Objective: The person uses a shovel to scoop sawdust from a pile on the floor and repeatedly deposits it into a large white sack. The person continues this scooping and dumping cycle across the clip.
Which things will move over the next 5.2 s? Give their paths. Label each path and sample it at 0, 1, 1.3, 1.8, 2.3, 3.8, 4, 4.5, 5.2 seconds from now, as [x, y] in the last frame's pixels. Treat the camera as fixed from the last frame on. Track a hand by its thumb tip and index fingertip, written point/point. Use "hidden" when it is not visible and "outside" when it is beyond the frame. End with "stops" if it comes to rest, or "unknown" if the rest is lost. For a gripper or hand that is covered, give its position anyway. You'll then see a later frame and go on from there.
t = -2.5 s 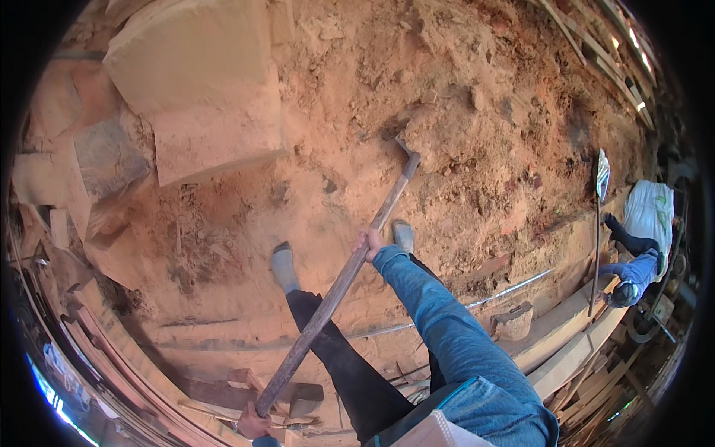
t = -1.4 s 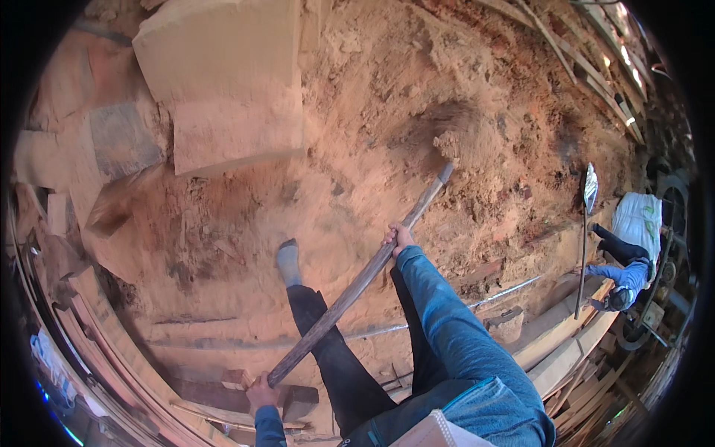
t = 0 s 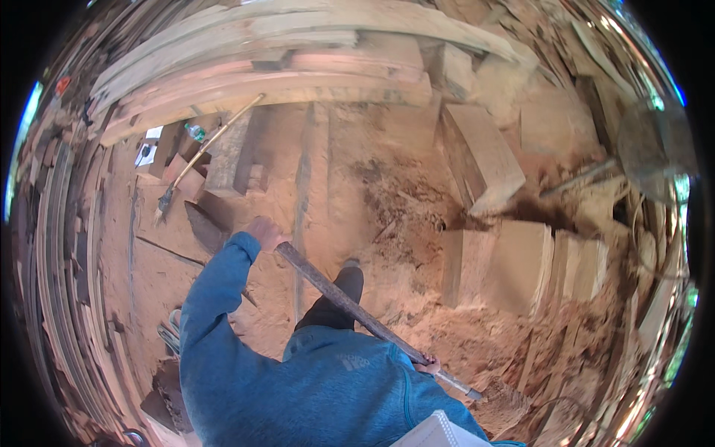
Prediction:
long wooden-handled shovel: [380, 330] [365, 138] [349, 93] [289, 15] outside [301, 169] [278, 164] [296, 208] [363, 299]
left hand: [277, 244]/[285, 240] [224, 121]/[227, 119] [205, 115]/[209, 112] [174, 84]/[175, 81] [251, 11]/[254, 15] [320, 49]/[323, 49] [331, 51]/[334, 51] [383, 100]/[387, 101] [435, 175]/[439, 180]
right hand: [436, 356]/[434, 361] [428, 155]/[428, 159] [398, 99]/[398, 101] [321, 12]/[320, 11] outside [311, 220]/[306, 215] [279, 219]/[276, 213] [284, 256]/[282, 249] [354, 324]/[349, 319]

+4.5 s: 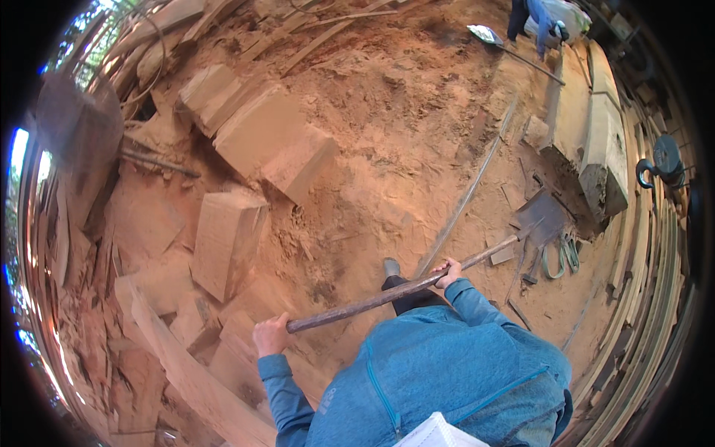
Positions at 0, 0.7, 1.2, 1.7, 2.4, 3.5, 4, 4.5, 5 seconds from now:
long wooden-handled shovel: [419, 285] [409, 184] [387, 106] [390, 74] [366, 42] [407, 53] [363, 49] [372, 47] [369, 51]
left hand: [290, 327]/[288, 323] [292, 238]/[290, 232] [273, 109]/[270, 102] [319, 41]/[325, 40] [310, 1]/[323, 3] [371, 40]/[377, 40] [306, 23]/[318, 22] [305, 14]/[318, 13] outside/[330, 1]
right hand: [448, 258]/[446, 263] [426, 172]/[427, 178] [410, 113]/[408, 116] [414, 94]/[411, 97] [375, 66]/[375, 66] [423, 62]/[421, 63] [369, 65]/[365, 64] [388, 68]/[383, 66] [378, 80]/[375, 79]

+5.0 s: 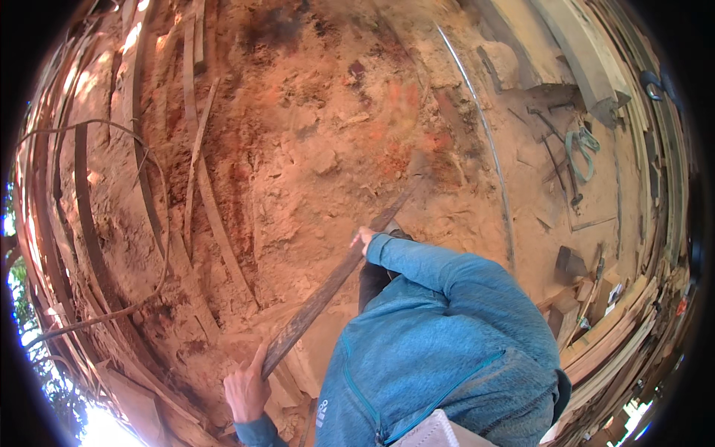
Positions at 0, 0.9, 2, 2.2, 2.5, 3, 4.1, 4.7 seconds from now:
long wooden-handled shovel: [349, 265] [402, 306] [456, 286] [454, 269] [456, 265] [444, 247] [451, 223] [459, 222]
left hand: [259, 378]/[262, 346] [357, 430]/[350, 421] [474, 378]/[458, 368] [472, 359]/[456, 348] [477, 351]/[461, 341] [460, 347]/[450, 343] [485, 340]/[470, 339] [495, 335]/[484, 332]
right hand: [357, 230]/[356, 235] [398, 267]/[400, 275] [442, 239]/[444, 252] [441, 224]/[442, 238] [442, 222]/[444, 238] [431, 211]/[436, 221] [436, 201]/[441, 208] [444, 203]/[450, 211]

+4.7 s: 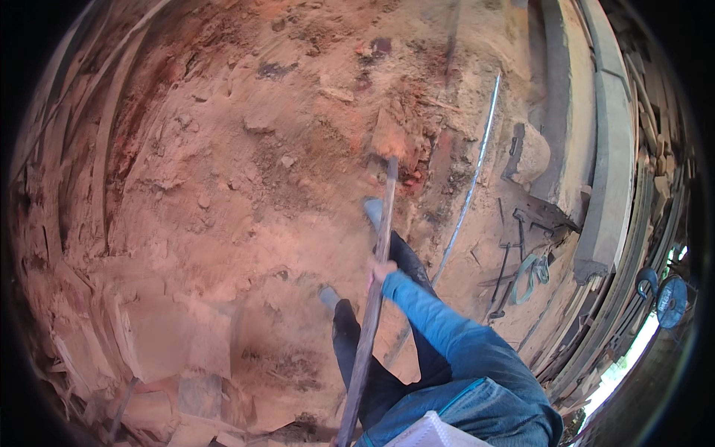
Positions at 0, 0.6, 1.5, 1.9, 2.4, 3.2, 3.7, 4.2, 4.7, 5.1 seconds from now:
long wooden-handled shovel: [374, 296] [411, 181] [356, 302] [373, 310] [351, 372] [348, 252] [359, 282] [387, 373] [362, 439] outside
left hand: [351, 441]/[341, 429] [387, 332]/[378, 321] [362, 433]/[359, 427] [366, 440]/[358, 435] outside [399, 395]/[390, 395] [387, 415]/[377, 413] [411, 441]/[402, 439] outside outside
right hand: [369, 260]/[371, 274] [405, 132]/[409, 141] [343, 266]/[352, 272] [359, 267]/[365, 275] [333, 345]/[339, 352] [327, 211]/[334, 214] [335, 225]/[345, 228] [351, 267]/[362, 271] [289, 372]/[297, 375] [278, 404]/[283, 406]

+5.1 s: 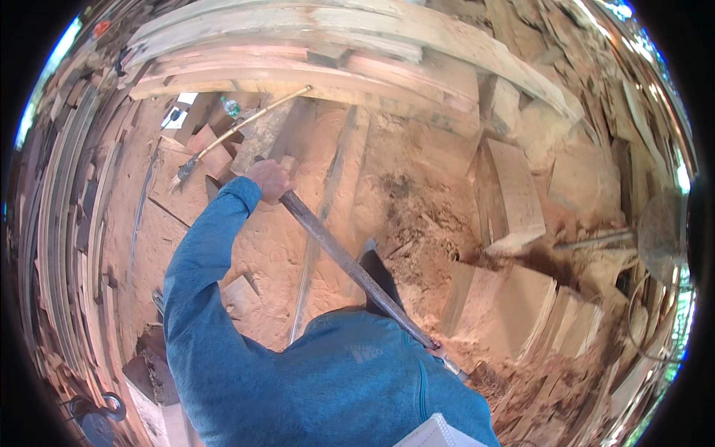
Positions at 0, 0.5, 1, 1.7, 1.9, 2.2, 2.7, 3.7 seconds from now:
long wooden-handled shovel: [389, 305] [370, 233] [350, 148] [360, 47] [360, 13] outside outside [320, 144]
left hand: [279, 192]/[283, 189] [248, 144]/[256, 137] [225, 92]/[229, 88] [196, 73]/[192, 70] [205, 67]/[204, 65] [283, 21]/[273, 29] [284, 47]/[277, 55] [257, 53]/[258, 49]
right hand: [442, 343]/[439, 347] [449, 283]/[444, 287] [430, 195]/[426, 198] [403, 57]/[397, 56] [397, 16]/[395, 15] outside outside [361, 193]/[355, 193]

